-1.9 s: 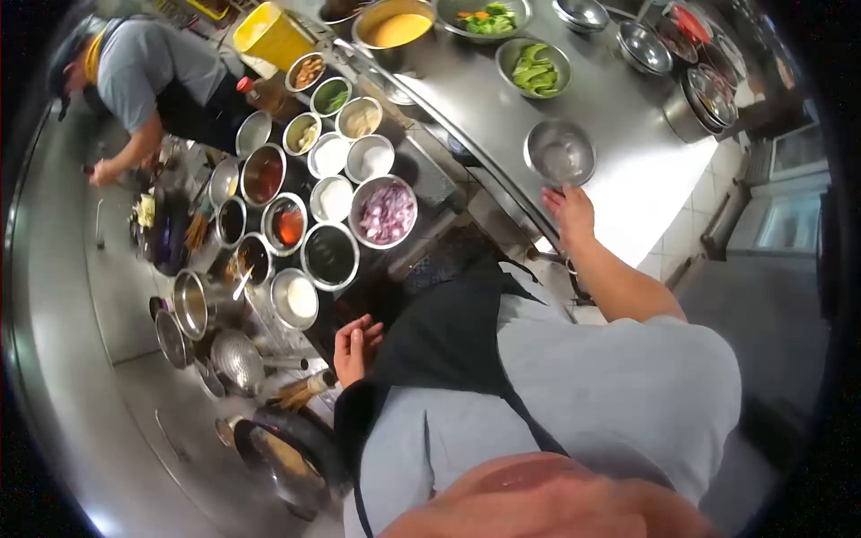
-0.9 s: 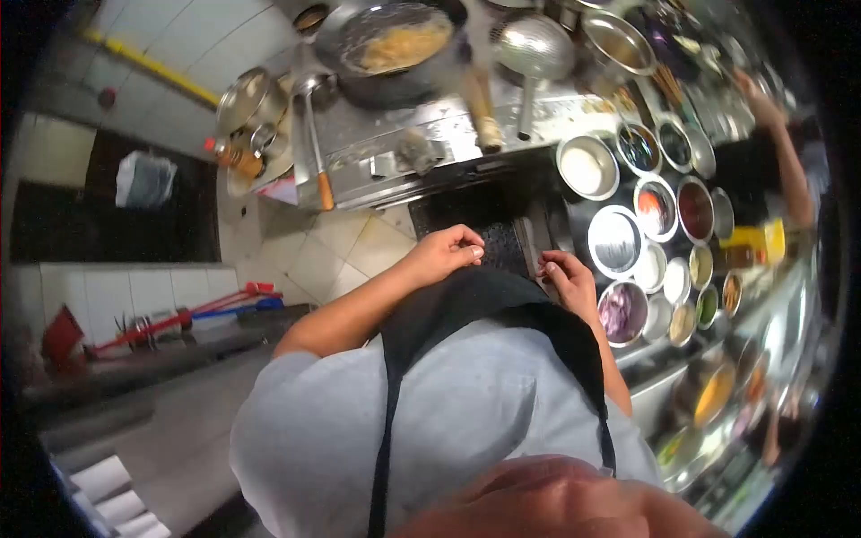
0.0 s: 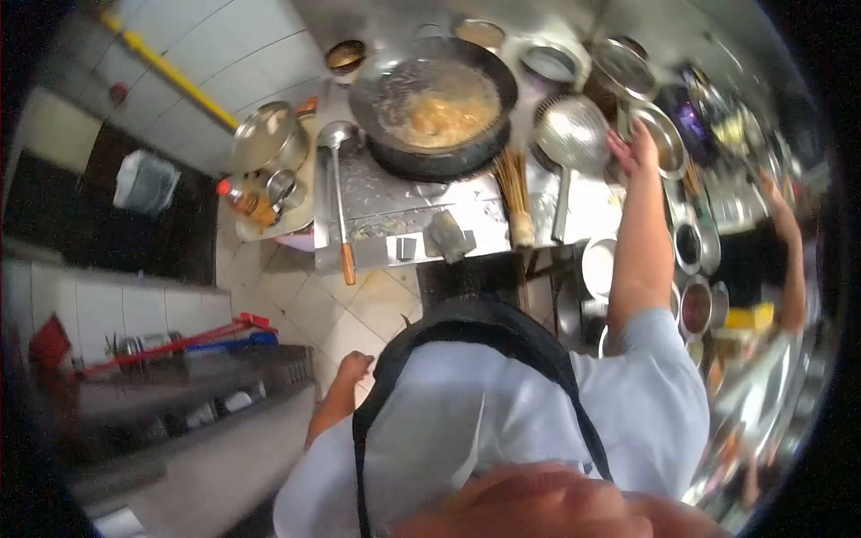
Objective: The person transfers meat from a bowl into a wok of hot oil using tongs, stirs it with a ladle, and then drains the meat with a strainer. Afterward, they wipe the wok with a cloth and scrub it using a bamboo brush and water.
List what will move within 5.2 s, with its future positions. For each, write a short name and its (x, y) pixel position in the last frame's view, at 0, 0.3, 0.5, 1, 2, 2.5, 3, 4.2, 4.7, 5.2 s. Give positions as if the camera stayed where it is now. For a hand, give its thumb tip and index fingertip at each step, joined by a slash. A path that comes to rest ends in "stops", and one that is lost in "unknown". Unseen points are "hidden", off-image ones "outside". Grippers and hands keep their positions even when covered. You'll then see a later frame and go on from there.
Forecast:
wire mesh strainer: (624, 70) (577, 29) (490, 40) (477, 89) (471, 51) (453, 63) (394, 92) (519, 31) (532, 35) (494, 47)
left hand: (369, 354)/(363, 357) (381, 374)/(377, 368) (391, 369)/(388, 370) (386, 350)/(387, 355) (380, 344)/(381, 352) (378, 356)/(375, 359) (377, 358)/(375, 361) (354, 337)/(354, 334) (357, 346)/(358, 345) (383, 337)/(380, 334)
right hand: (634, 114)/(624, 122) (621, 120)/(616, 117) (603, 108)/(595, 89) (558, 133)/(553, 132) (579, 131)/(569, 110) (523, 124)/(517, 119) (460, 151)/(460, 156) (558, 199)/(555, 192) (554, 189)/(552, 188) (581, 128)/(581, 116)

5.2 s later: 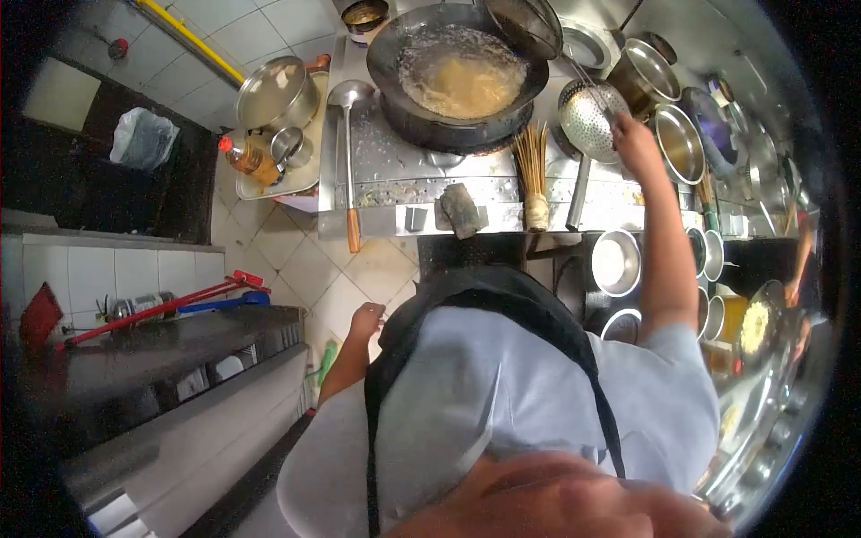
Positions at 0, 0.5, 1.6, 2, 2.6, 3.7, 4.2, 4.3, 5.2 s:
wire mesh strainer: (527, 24) (518, 34) (535, 34) (531, 29) (528, 46) (517, 32) (508, 33) (500, 35) (475, 88)
left hand: (384, 308)/(380, 305) (385, 319)/(383, 325) (384, 320)/(381, 323) (383, 331)/(383, 329) (387, 330)/(380, 327) (388, 325)/(386, 323) (386, 338)/(386, 331) (384, 337)/(384, 330) (380, 308)/(377, 310)
right hand: (614, 122)/(615, 110) (620, 95)/(610, 81) (639, 97)/(628, 76) (642, 121)/(636, 100) (636, 95)/(626, 82) (635, 100)/(627, 78) (613, 109)/(611, 96) (610, 118)/(609, 102) (644, 148)/(628, 126)

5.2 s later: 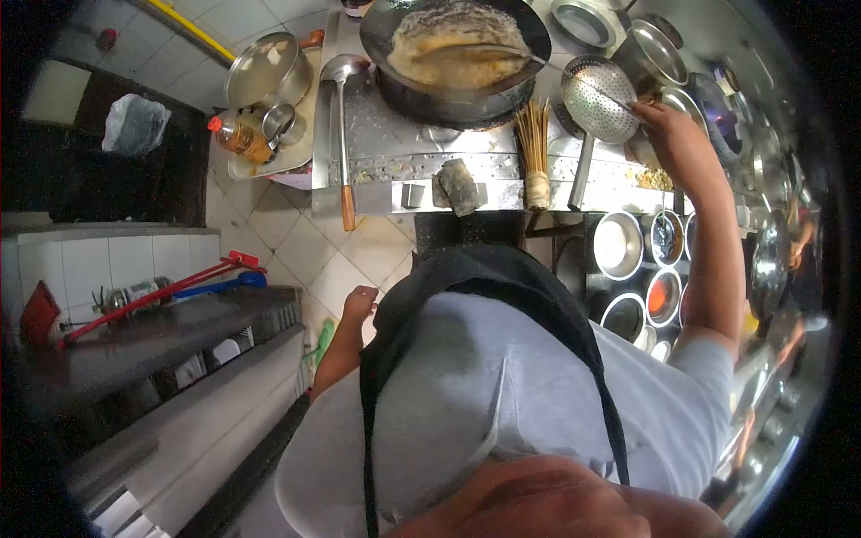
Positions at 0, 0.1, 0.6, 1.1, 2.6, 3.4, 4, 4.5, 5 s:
wire mesh strainer: (476, 59) (489, 23) outside outside (421, 18) (407, 37) (398, 31) (396, 33) (384, 26)
long steel ladle with wooden handle: (342, 134) (342, 134) (342, 134) (342, 134) (539, 95) (519, 115) (557, 114) (530, 119) (533, 93)
left hand: (376, 288)/(373, 289) (379, 295)/(374, 293) (374, 283)/(372, 282) (374, 162)/(382, 163) (340, 125)/(334, 126) (350, 148)/(347, 155) (326, 154)/(322, 150) (329, 157)/(325, 157) (328, 160)/(326, 160)
right hand: (654, 129)/(638, 105) (664, 122)/(651, 95) (630, 132)/(629, 126) (399, 188)/(405, 200) (561, 156)/(564, 127) (535, 148)/(535, 155) (617, 218)/(611, 161) (600, 191)/(573, 145) (585, 177)/(575, 130)

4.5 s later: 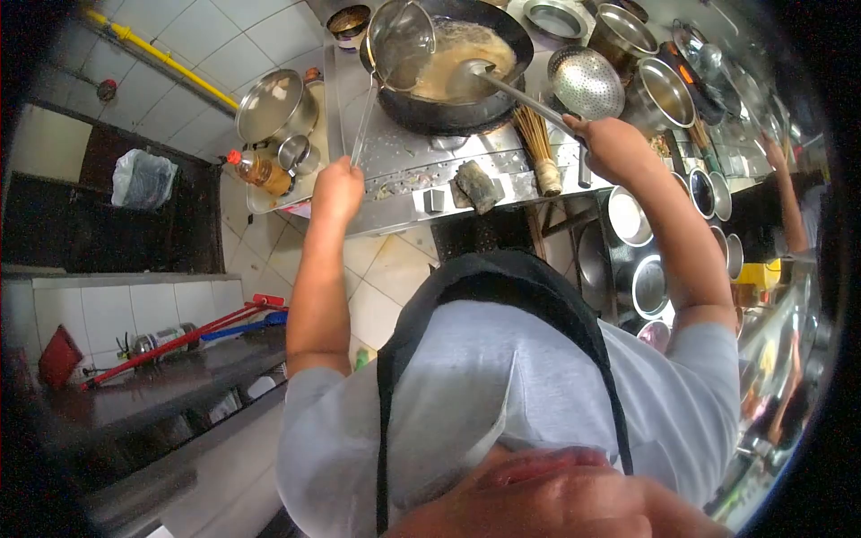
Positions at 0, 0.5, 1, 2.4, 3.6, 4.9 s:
wire mesh strainer: (400, 46) (388, 40) (391, 37) (405, 49) (428, 44) (440, 47)
long steel ladle with wooden handle: (527, 101) (525, 81) (548, 70) (483, 67) (530, 47) (520, 65)
batch of meat pieces: (451, 70) (450, 68) (453, 68) (422, 49) (436, 57) (437, 53)
left hand: (355, 162)/(351, 164) (355, 163)/(352, 166) (358, 145)/(354, 149) (398, 136)/(403, 132) (388, 126)/(380, 133) (421, 146)/(429, 144)
right hand: (601, 148)/(569, 115) (586, 144)/(567, 105) (589, 124)/(580, 95) (520, 119)/(510, 88) (564, 81)/(555, 61) (562, 111)/(547, 90)

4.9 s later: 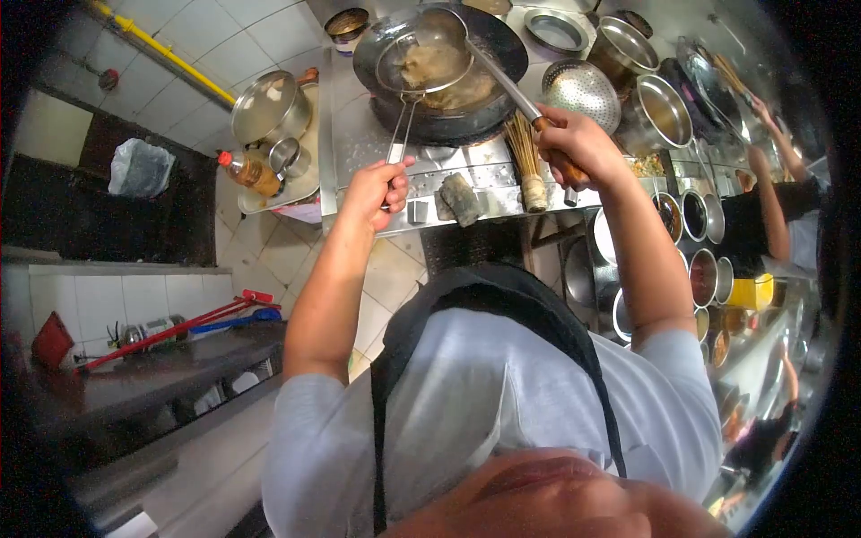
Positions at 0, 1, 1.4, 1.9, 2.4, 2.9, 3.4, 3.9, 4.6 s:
wire mesh strainer: (424, 61) (409, 66) (378, 63) (349, 67) (364, 66) (361, 67) (378, 66) (401, 56) (399, 46)
long steel ladle with wooden handle: (503, 82) (519, 103) (519, 111) (492, 122) (521, 101) (496, 121) (486, 91) (488, 96) (537, 110)
batch of meat pieces: (426, 63) (416, 63) (386, 58) (357, 59) (371, 59) (368, 61) (385, 61) (406, 59) (397, 39)
left hand: (400, 161)/(408, 159) (391, 171)/(395, 165) (365, 175)/(369, 171) (350, 175)/(354, 172) (361, 174)/(366, 171) (362, 174)/(366, 171) (372, 172)/(377, 167) (379, 152)/(390, 151) (380, 143)/(388, 142)
right hand: (541, 132)/(530, 109) (548, 141)/(541, 131) (561, 136)/(562, 146) (540, 140)/(533, 147) (552, 157)/(551, 122) (541, 138)/(538, 147) (537, 133)/(525, 133) (545, 193)/(542, 151) (576, 196)/(578, 159)

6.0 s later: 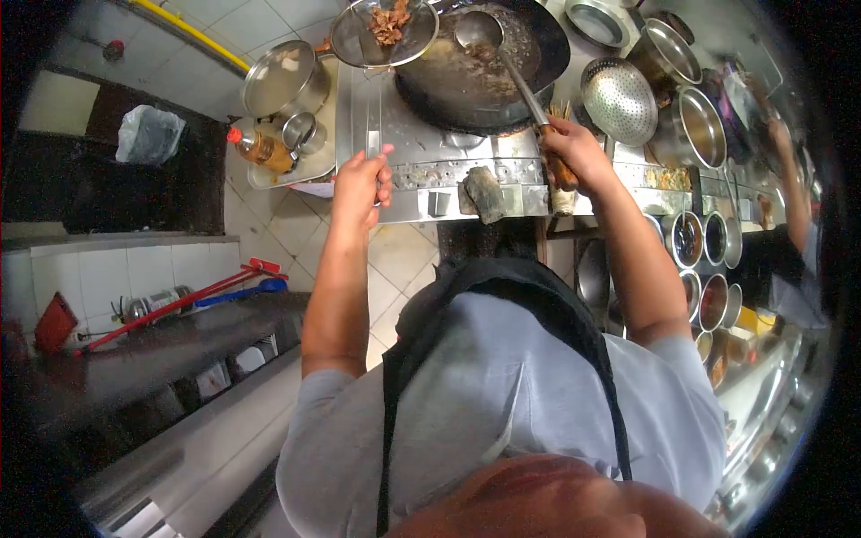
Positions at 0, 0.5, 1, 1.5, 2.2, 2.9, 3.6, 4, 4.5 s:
wire mesh strainer: (385, 32) (383, 24) (471, 28) (544, 41) outside (628, 47) (458, 27) (431, 44) (436, 46)
long steel ladle with wooden handle: (521, 87) (509, 81) (563, 69) (608, 93) (607, 60) (675, 143) (609, 100) (596, 94) (630, 96)
batch of meat pieces: (390, 23) (387, 16) (477, 23) (543, 34) outside (652, 66) (629, 125) stops
left hand: (384, 152)/(388, 148) (385, 141)/(388, 138) (437, 142)/(442, 138) (503, 147)/(508, 146) (520, 137)/(521, 140) (569, 145)/(562, 139) (444, 170)/(444, 160) (428, 187)/(429, 187) (428, 189)/(434, 180)
right hand: (544, 133)/(535, 126) (556, 103)/(552, 112) (585, 115)/(574, 109) (622, 172)/(624, 134) (615, 127)/(612, 108) (676, 210)/(675, 195) (675, 172)/(661, 131) (674, 136)/(648, 104) (724, 148)/(696, 110)

